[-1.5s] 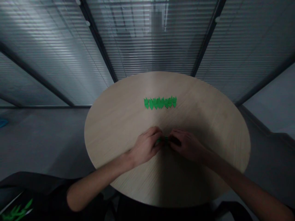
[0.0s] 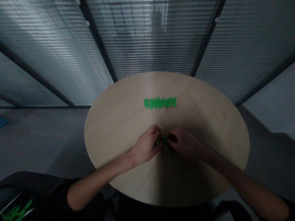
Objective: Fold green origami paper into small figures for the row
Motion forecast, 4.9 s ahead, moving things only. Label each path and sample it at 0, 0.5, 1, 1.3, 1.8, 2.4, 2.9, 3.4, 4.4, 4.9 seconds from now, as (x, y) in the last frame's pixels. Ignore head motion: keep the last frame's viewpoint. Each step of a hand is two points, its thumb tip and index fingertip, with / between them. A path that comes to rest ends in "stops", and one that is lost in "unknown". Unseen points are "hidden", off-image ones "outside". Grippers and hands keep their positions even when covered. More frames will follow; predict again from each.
left hand: (161, 143)/(162, 143) (160, 142)/(161, 140) (160, 141)/(165, 142) (160, 142)/(165, 143) (159, 153)/(166, 145) (162, 144)/(164, 137) (159, 141)/(162, 140) (160, 142)/(162, 141) (160, 141)/(158, 143) (160, 140)/(163, 132)

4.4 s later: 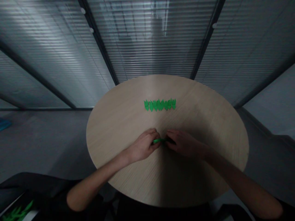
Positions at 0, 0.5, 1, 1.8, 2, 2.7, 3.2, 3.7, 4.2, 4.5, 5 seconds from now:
green folded origami paper: (161, 141) (162, 138) (164, 139) (158, 134) (159, 133) (161, 134) (162, 134) (163, 130) (164, 133) (164, 130) (164, 128)
left hand: (160, 142)/(158, 145) (160, 142)/(163, 134) (162, 142)/(166, 138) (162, 136)/(163, 137) (163, 135)/(163, 135) (162, 132)/(161, 136) (162, 132)/(162, 134) (163, 131)/(161, 134) (164, 135)/(161, 139) (163, 132)/(162, 134) (162, 131)/(159, 130)
right hand: (167, 142)/(169, 144) (165, 141)/(168, 142) (166, 140)/(168, 144) (165, 136)/(164, 138) (165, 135)/(165, 137) (165, 134)/(164, 136) (165, 131)/(166, 137) (165, 133)/(164, 136) (165, 133)/(166, 138) (165, 132)/(165, 134) (164, 132)/(165, 134)

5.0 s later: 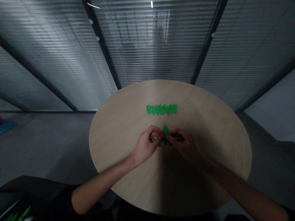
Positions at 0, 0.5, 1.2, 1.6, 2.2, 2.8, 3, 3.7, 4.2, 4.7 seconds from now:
left hand: (163, 135)/(161, 135) (164, 136)/(162, 135) (164, 135)/(163, 139) (166, 136)/(164, 140) (163, 141)/(161, 144) (165, 142)/(162, 145) (164, 142)/(162, 145) (167, 137)/(166, 141) stops
right hand: (166, 137)/(167, 138) (166, 138)/(167, 139) (169, 136)/(166, 136) (168, 137)/(166, 136) (170, 140)/(169, 139) (170, 138)/(169, 138) (169, 138)/(169, 140) (171, 141)/(166, 138) (170, 139)/(172, 133) (171, 138)/(171, 138)

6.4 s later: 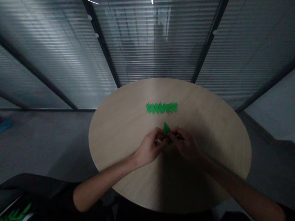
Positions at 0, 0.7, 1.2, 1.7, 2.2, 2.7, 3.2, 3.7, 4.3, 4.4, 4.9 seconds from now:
left hand: (168, 139)/(165, 139) (166, 134)/(166, 137) (166, 135)/(165, 137) (166, 135)/(165, 138) (166, 136)/(165, 140) (168, 135)/(166, 140) (167, 135)/(165, 139) (165, 136)/(162, 139) (167, 132)/(161, 139) stops
right hand: (168, 134)/(168, 138) (168, 135)/(168, 139) (168, 135)/(168, 139) (167, 135)/(168, 139) (167, 136)/(169, 140) (167, 135)/(168, 138) (166, 136)/(166, 138) (167, 136)/(167, 141) (163, 140)/(162, 147) stops

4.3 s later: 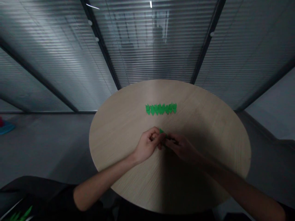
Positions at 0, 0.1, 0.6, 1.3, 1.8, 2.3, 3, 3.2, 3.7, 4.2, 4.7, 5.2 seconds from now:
left hand: (166, 133)/(160, 140) (165, 133)/(160, 139) (165, 132)/(163, 135) (163, 130)/(161, 140) (162, 129)/(162, 138) (161, 127)/(162, 136) (165, 133)/(160, 141) (165, 133)/(161, 140) (163, 131)/(159, 138) (164, 131)/(159, 140) (168, 135)/(163, 141) (167, 134)/(163, 142)

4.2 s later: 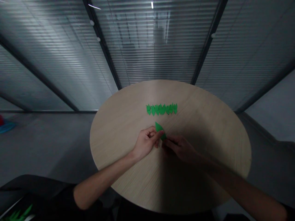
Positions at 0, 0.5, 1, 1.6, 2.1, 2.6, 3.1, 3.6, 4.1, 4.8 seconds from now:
green folded origami paper: (161, 131) (163, 132) (163, 133) (164, 133) (166, 133) stops
left hand: (165, 131)/(160, 140) (169, 136)/(164, 141) (168, 134)/(163, 142) (166, 133)/(163, 139) (166, 134)/(164, 139) (166, 135)/(164, 138) (167, 136)/(166, 138) (167, 135)/(165, 139) (167, 135)/(165, 137) (166, 135)/(164, 131)
right hand: (162, 140)/(162, 150) (162, 139)/(160, 149) (162, 140)/(160, 149) (164, 136)/(161, 148) (166, 134)/(162, 147) (166, 135)/(167, 143) (167, 134)/(168, 140) stops

